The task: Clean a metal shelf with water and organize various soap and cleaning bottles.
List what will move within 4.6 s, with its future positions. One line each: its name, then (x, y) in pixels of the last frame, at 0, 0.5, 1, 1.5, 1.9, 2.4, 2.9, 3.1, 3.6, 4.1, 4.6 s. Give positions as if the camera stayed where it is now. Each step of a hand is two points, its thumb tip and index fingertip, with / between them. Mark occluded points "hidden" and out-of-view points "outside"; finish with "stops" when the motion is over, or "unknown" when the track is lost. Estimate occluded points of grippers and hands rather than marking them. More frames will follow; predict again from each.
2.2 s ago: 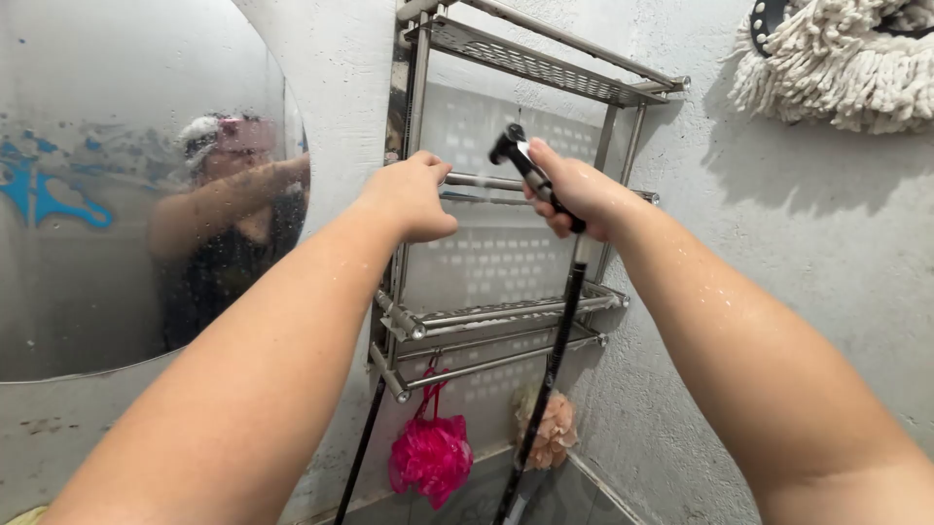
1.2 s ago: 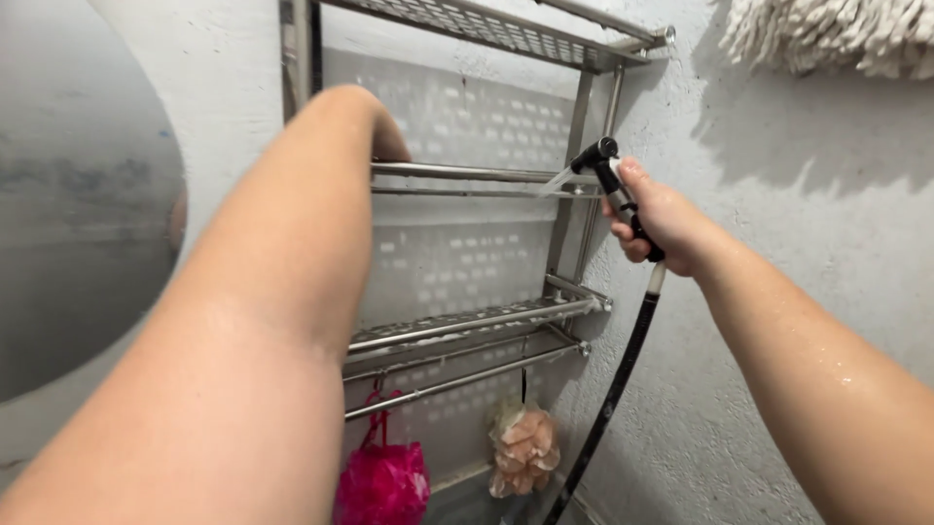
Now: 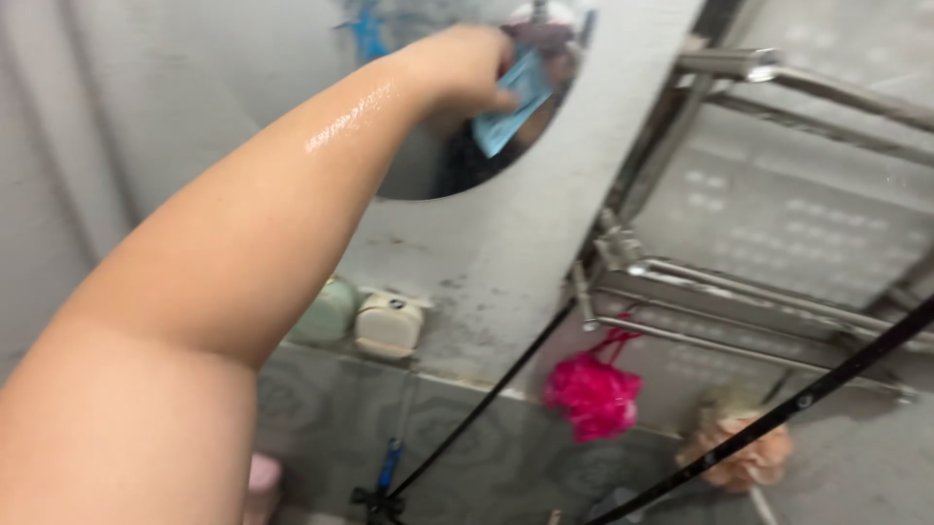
black handheld spray nozzle with hose: hidden hidden outside outside outside outside (807, 246) (832, 247) outside outside outside
small blue sachet: (512, 105) (339, 255) (342, 266) (334, 257) stops
left hand: (512, 103)/(504, 78) (319, 252)/(322, 243) (317, 256)/(320, 246) (461, 235)/(455, 225) (697, 232)/(709, 204) (736, 254)/(737, 236) (716, 234)/(745, 198) (711, 229)/(737, 195) (701, 243)/(731, 216) (696, 247)/(729, 227) (694, 250)/(723, 236)

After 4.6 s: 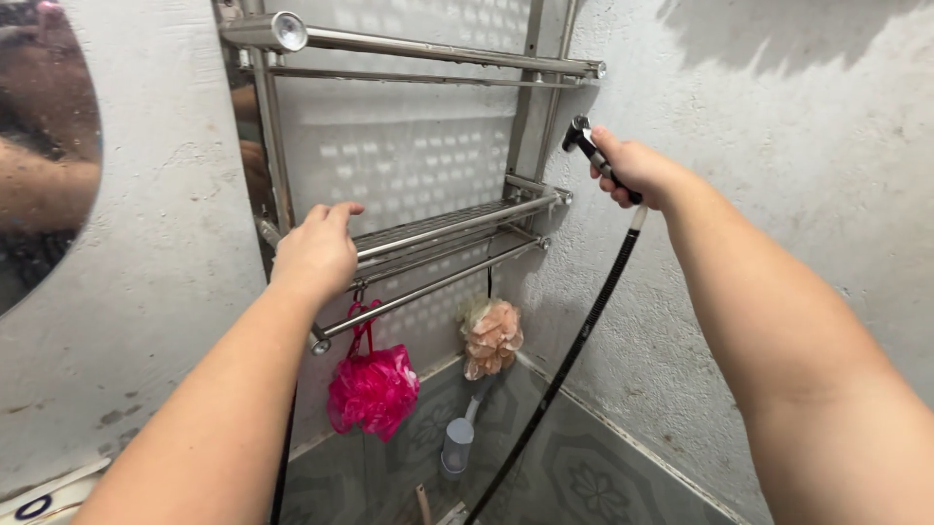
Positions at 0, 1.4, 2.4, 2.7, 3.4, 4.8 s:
black handheld spray nozzle with hose: (598, 159) (474, 363) (384, 437) (367, 437) (427, 254) (570, 248)
left hand: (340, 234)/(356, 209) (357, 229)/(358, 222) (275, 253)/(276, 255) (274, 261)/(289, 263) (331, 222)/(264, 153) (342, 237)/(266, 161)
right hand: (597, 126)/(596, 173) (494, 403)/(472, 386) (402, 467)/(399, 436) (384, 465)/(385, 447) (441, 256)/(419, 277) (587, 249)/(554, 270)

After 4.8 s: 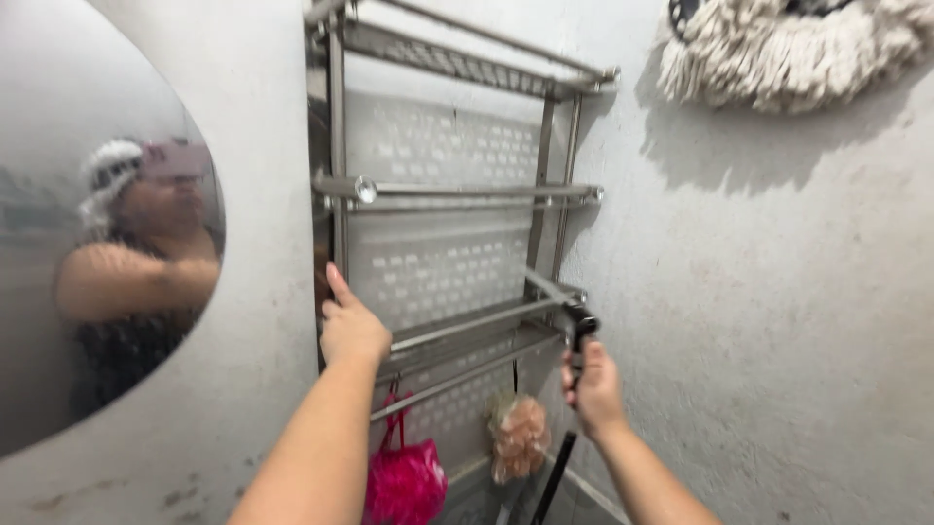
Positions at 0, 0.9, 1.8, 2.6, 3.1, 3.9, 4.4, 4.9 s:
black handheld spray nozzle with hose: (579, 340) (593, 197) (632, 162) (617, 155) (616, 162) (624, 151) (631, 161) (651, 167)
left hand: (374, 330)/(319, 266) (373, 330)/(325, 266) (448, 108)/(443, 97) (449, 106)/(444, 95) (445, 107)/(443, 99) (431, 101)/(427, 92) (435, 109)/(434, 100) (556, 200)/(549, 200)
right hand: (594, 341)/(566, 361) (613, 172)/(582, 209) (664, 129)/(616, 174) (646, 123)/(601, 166) (643, 130)/(603, 174) (651, 121)/(608, 165) (660, 130)/(616, 173) (681, 135)/(637, 180)

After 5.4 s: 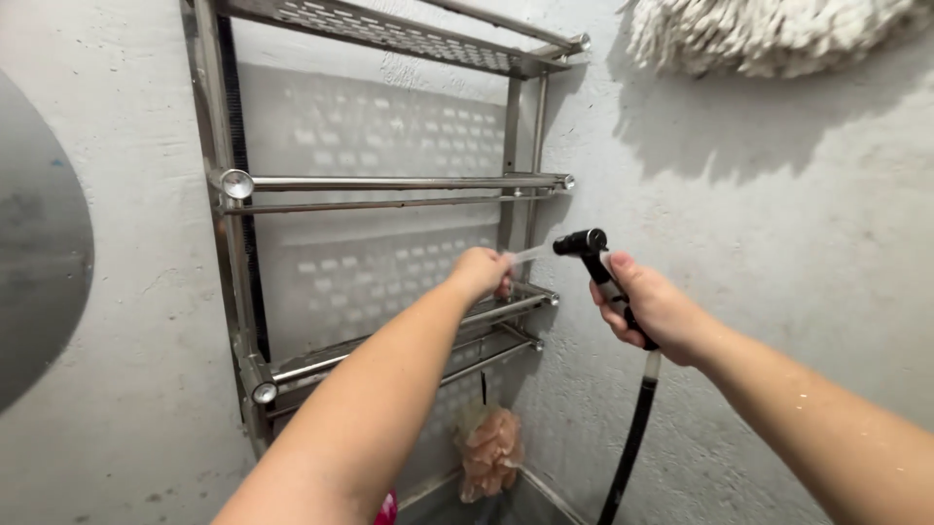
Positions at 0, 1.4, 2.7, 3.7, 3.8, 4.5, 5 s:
black handheld spray nozzle with hose: (607, 280) (690, 12) (279, 16) outside outside (380, 228) (369, 134)
left hand: (513, 258)/(509, 274) (414, 392)/(424, 357) (200, 299)/(187, 265) (286, 374)/(303, 352) (303, 368)/(317, 350) (249, 318)/(206, 287) (270, 167)/(277, 195)
right hand: (619, 245)/(600, 298) outside/(671, 40) outside/(287, 55) outside outside (371, 173)/(385, 263) (347, 86)/(376, 156)

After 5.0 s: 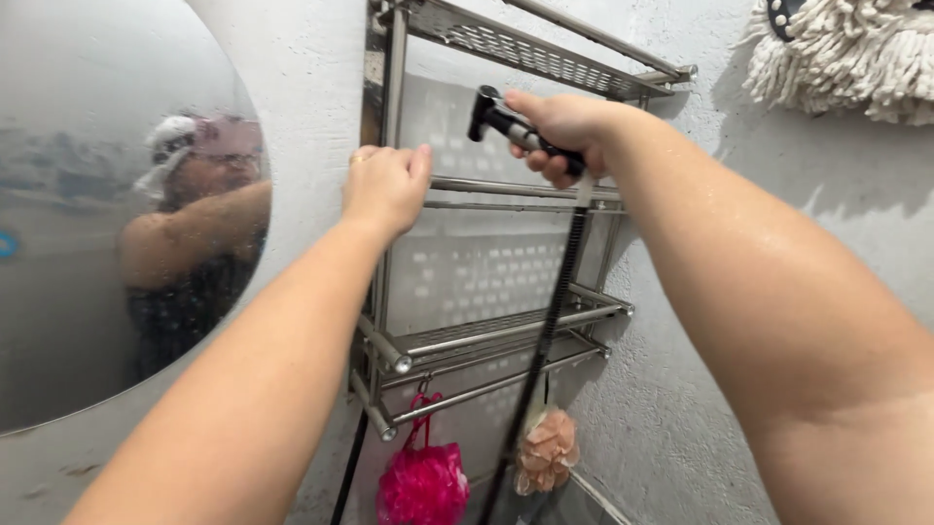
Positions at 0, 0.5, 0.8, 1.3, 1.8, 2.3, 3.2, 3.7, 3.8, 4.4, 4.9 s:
black handheld spray nozzle with hose: (518, 131) (651, 136) (579, 120) (571, 127) (691, 160) (691, 264) (464, 474) (429, 474) (423, 460) (411, 472) (446, 324)
left hand: (426, 151)/(417, 175) (422, 157)/(419, 182) (421, 156)/(419, 185) (412, 163)/(416, 185) (405, 154)/(413, 166) (408, 151)/(397, 163) (424, 310)/(421, 318) (371, 317)/(368, 301) (362, 325)/(350, 318) (364, 318)/(360, 314) (372, 262)/(396, 289)
right hand: (507, 91)/(522, 149) (642, 102)/(652, 154) (569, 80)/(586, 141) (552, 87)/(571, 152) (699, 127)/(690, 182) (699, 238)/(688, 283) (477, 501)/(467, 472) (443, 499)/(446, 481) (434, 484)/(445, 475) (422, 493)/(430, 474) (457, 325)/(453, 350)

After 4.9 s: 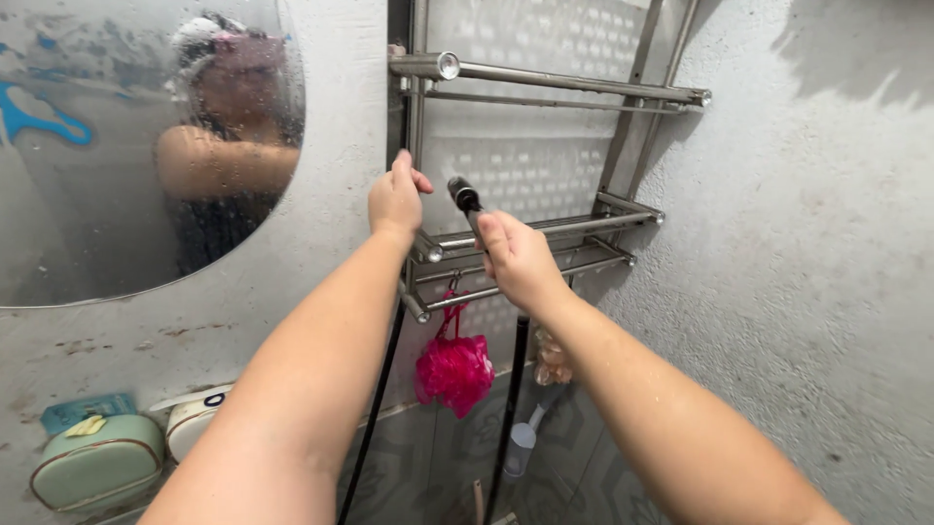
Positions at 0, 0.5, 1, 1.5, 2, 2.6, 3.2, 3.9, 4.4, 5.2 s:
black handheld spray nozzle with hose: (474, 219) (549, 262) (713, 164) outside outside outside (774, 202) (719, 331) (623, 385) (612, 372)
left hand: (403, 162)/(426, 190) (485, 244)/(476, 239) (482, 238)/(463, 244) (488, 239)/(476, 251) (486, 240)/(475, 253) (487, 244)/(470, 254) (485, 235)/(469, 244) (484, 239)/(470, 245) (484, 241)/(467, 249) (479, 245)/(464, 249)
right hand: (485, 219)/(480, 245) (560, 262)/(544, 275) (734, 146)/(698, 183) outside outside outside (814, 176)/(756, 216) (744, 322)/(702, 342) (642, 399)/(611, 403) (627, 387)/(602, 390)

